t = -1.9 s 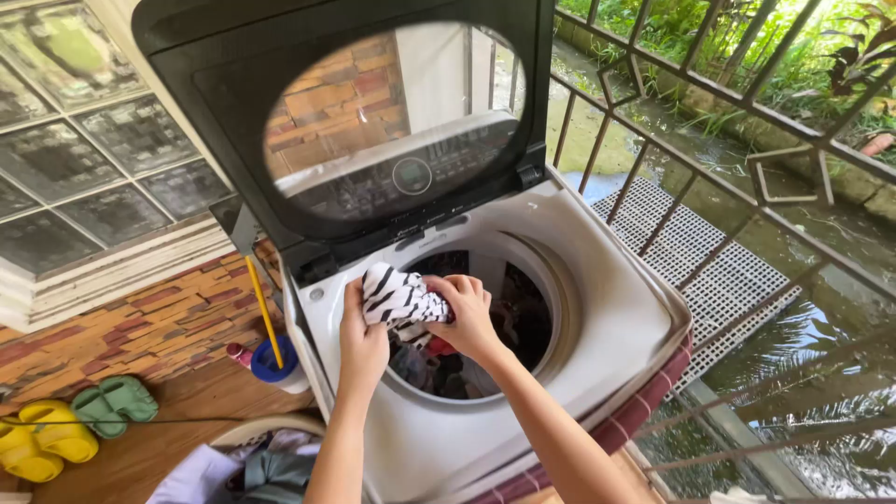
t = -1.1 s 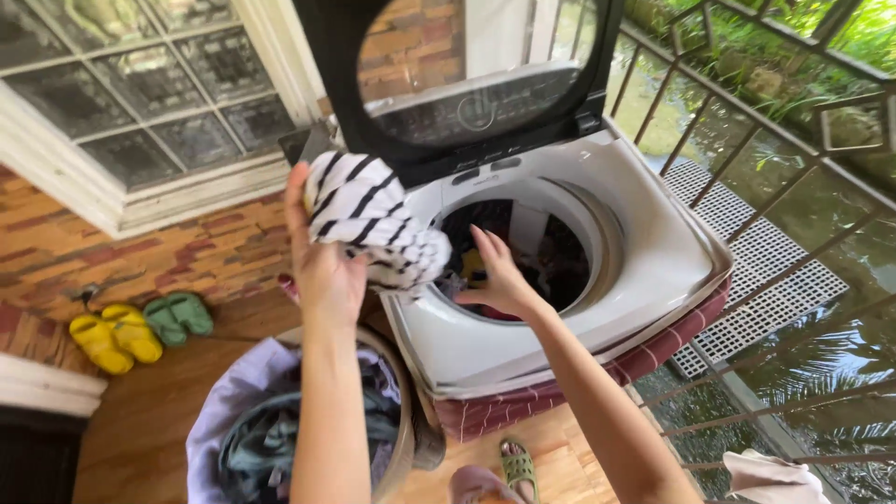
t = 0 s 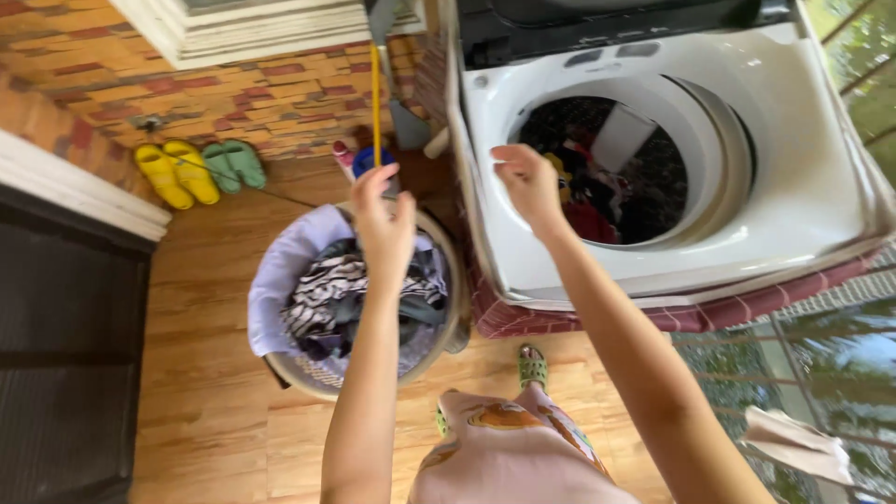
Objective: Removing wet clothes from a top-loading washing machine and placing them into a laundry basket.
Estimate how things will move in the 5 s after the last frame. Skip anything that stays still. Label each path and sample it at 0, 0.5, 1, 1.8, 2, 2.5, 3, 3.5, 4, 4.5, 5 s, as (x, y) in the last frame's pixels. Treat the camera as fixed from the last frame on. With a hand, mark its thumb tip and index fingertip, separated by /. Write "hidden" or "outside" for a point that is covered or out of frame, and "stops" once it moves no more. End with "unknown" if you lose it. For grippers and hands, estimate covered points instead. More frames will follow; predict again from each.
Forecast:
red garment: (588, 221) (588, 221) (588, 221) (588, 221) (588, 221) (588, 221) (588, 221) (588, 221) (571, 251) (589, 193) (756, 1)
pastel patterned bra: hidden hidden hidden (561, 86) (484, 98) (367, 216) stops
navy shorts with white trim: hidden hidden hidden (647, 180) (599, 184) (578, 126) (349, 188) (391, 285) stops
white garment and green shorts bundle: hidden hidden hidden hidden hidden hidden hidden hidden hidden (585, 250) (599, 84)
left hand: (402, 199)/(391, 172) (579, 134)/(580, 120) (568, 136)/(563, 123) (564, 25)/outside (460, 32)/(462, 4) (396, 227)/(331, 180) (273, 206)/(259, 175) (519, 169)/(496, 117) (589, 181)/(578, 157) (586, 201)/(566, 145) (597, 68)/(598, 8)
right hand: (496, 170)/(491, 159) (576, 166)/(572, 162) (538, 185)/(535, 175) (658, 132)/(663, 75) (632, 153)/(629, 128) (587, 137)/(604, 89) (440, 162)/(408, 111) (576, 141)/(571, 116) (559, 242)/(590, 211) (597, 182)/(595, 188) (810, 21)/outside

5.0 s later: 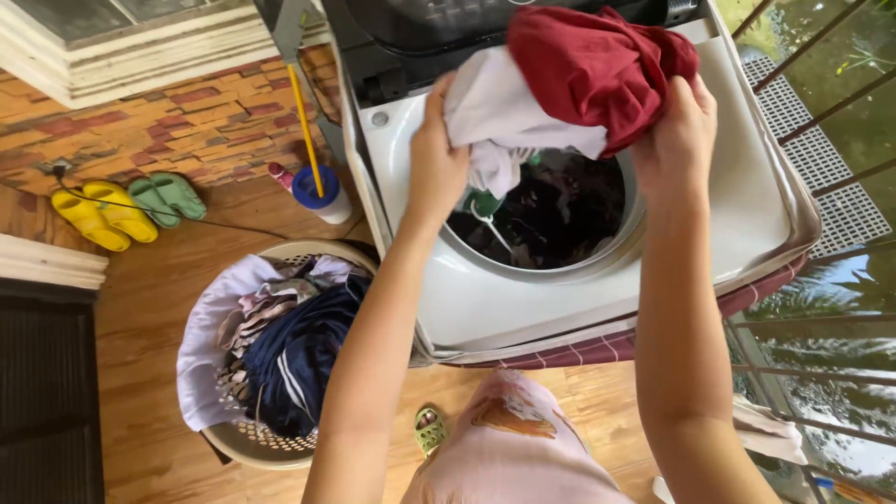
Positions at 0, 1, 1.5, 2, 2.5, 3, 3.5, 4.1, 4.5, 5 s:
white garment and green shorts bundle: (497, 123) (208, 203) (278, 346) stops
yellow and black garments bundle: (479, 182) (479, 182) (479, 182) (479, 182) (479, 182) (478, 205) (516, 125) (345, 225) (278, 309) (298, 391)
grey bra: hidden hidden hidden hidden hidden hidden (495, 215) (496, 106) (255, 121) (316, 295)
left hand: (468, 137)/(454, 82) outside (258, 346)/(214, 338) (489, 178)/(485, 159) (493, 226)/(480, 218) (480, 241)/(444, 223) (479, 149)/(479, 124) (316, 191)/(309, 142) (171, 291)/(119, 247) (285, 330)/(250, 307)
right hand: (661, 78)/(654, 57) (294, 174)/(252, 167) (292, 328)/(283, 286) (525, 163)/(519, 153) (488, 218)/(493, 197) (484, 226)/(477, 211) (543, 158)/(553, 95) (470, 149)/(458, 135) (135, 245)/(136, 189) (311, 295)/(303, 253)

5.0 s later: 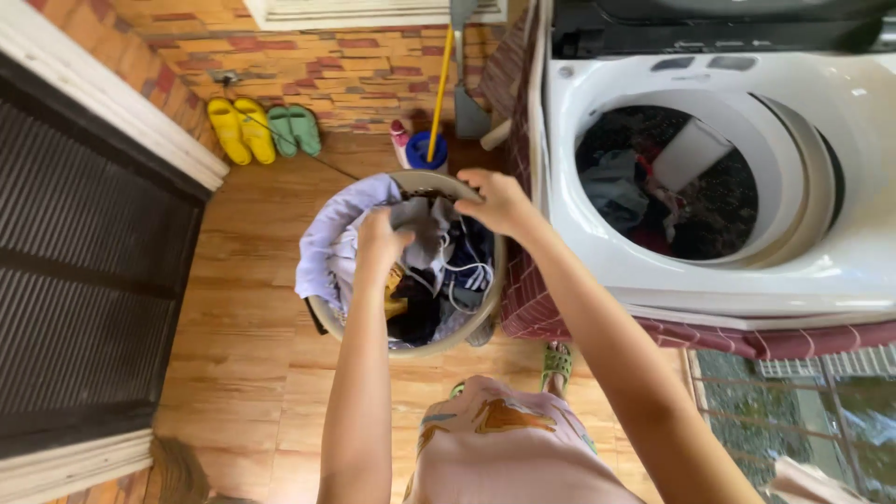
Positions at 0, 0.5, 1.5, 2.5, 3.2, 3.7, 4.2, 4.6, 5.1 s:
grey bra: (424, 228) (404, 235) stops
grey-blue garment: (613, 186) (613, 186) (610, 206) (430, 264) (416, 280) stops
black boxer briefs with lettered waistband: hidden hidden hidden hidden hidden hidden (554, 256) (599, 230) (741, 70)
purple heart-print garment: hidden hidden hidden hidden hidden hidden hidden (651, 236) (826, 168)
left hand: (412, 235)/(391, 207) (648, 171)/(650, 152) (617, 220)/(596, 182) (425, 252)/(377, 216) (635, 202)/(628, 187) (583, 250)/(570, 240) (585, 243)/(571, 223) (630, 232)/(620, 180) (734, 20)/outside
right hand: (458, 205)/(462, 169) (666, 167)/(673, 152) (617, 193)/(613, 188) (470, 230)/(468, 207) (678, 196)/(673, 190) (606, 225)/(607, 182) (588, 244)/(588, 232) (676, 199)/(660, 185) outside

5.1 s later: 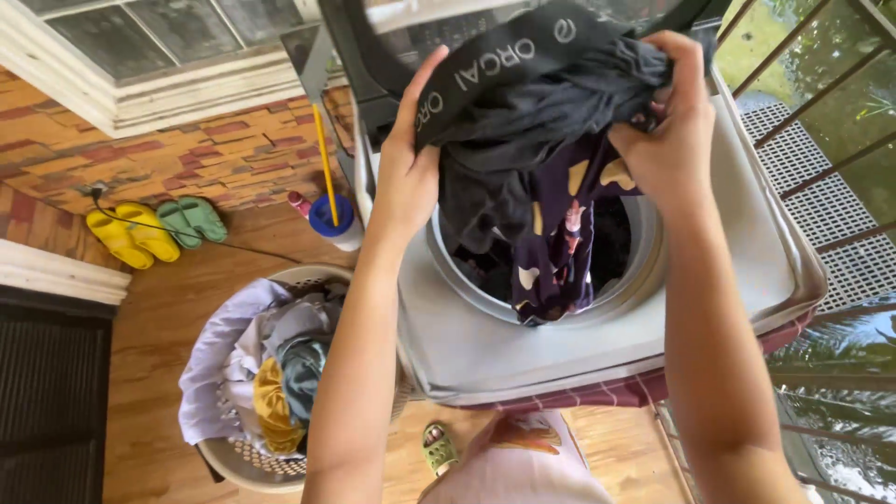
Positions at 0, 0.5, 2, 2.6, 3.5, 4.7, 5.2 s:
black boxer briefs with lettered waistband: (525, 112) (340, 173) (286, 372) (286, 372) hidden hidden hidden
purple heart-print garment: (560, 231) (439, 281) (514, 260) (543, 138) (303, 388) (258, 381) (258, 381)
olive green garment: hidden hidden hidden hidden hidden (494, 294) (521, 231)
left hand: (439, 130)/(438, 70) (192, 246)/(175, 208) (509, 252)/(490, 216) (446, 131)/(463, 111) (236, 362)/(195, 342) (500, 290)/(481, 280) (546, 181)/(525, 186)
right hand: (608, 121)/(639, 49) (399, 221)/(412, 176) (514, 228)/(512, 230) (527, 241)/(540, 190) (292, 352)/(282, 319) (533, 269)/(523, 262) (525, 266)/(519, 237)

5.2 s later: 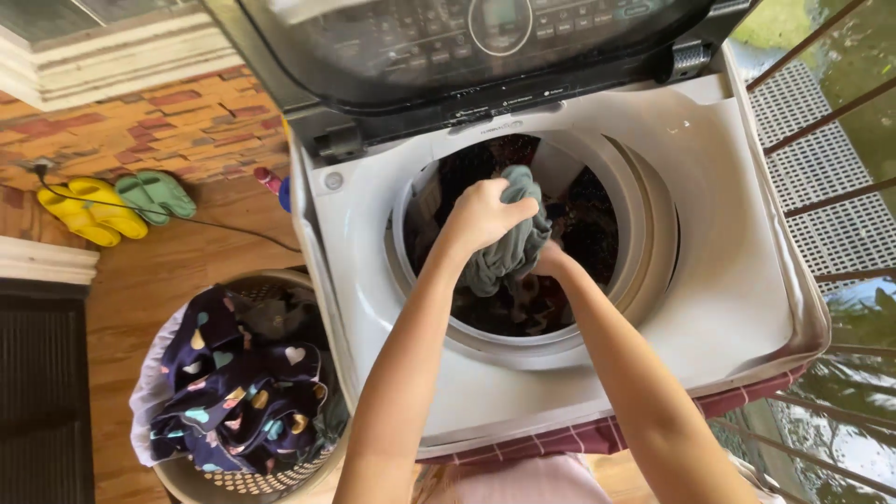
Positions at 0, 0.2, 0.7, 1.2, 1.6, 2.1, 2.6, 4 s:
olive green garment: (510, 235) (488, 224) (244, 367) (179, 399) (212, 454) stops
left hand: (531, 207)/(508, 207) (499, 232)/(492, 203) (136, 352)/(163, 290) (76, 429)/(11, 419) (266, 324)/(234, 298) (508, 247)/(498, 227) (515, 260)/(484, 221) (378, 290)/(310, 206)
right hand: (513, 273)/(508, 241) (485, 257)/(494, 215) (427, 335)/(433, 250) (197, 384)/(213, 347) (347, 318)/(348, 287) (550, 239)/(541, 231) (534, 269)/(531, 256) (509, 225)/(515, 184)

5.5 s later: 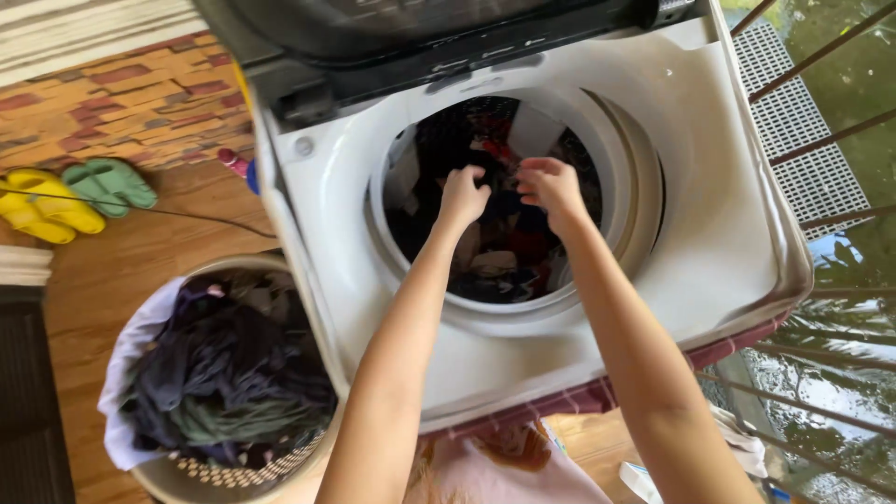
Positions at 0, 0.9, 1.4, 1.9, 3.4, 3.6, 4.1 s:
brown and beige garments bundle: hidden (448, 252) (507, 160) (483, 16) (213, 390) stops
left hand: (485, 188)/(478, 173) (430, 224)/(411, 222) (499, 163)/(483, 138) (494, 153)/(491, 150) (191, 303)/(137, 270) (350, 226)/(320, 180) (497, 191)/(488, 179)
right hand: (524, 172)/(521, 165) (443, 233)/(438, 213) (522, 124)/(519, 112) unknown

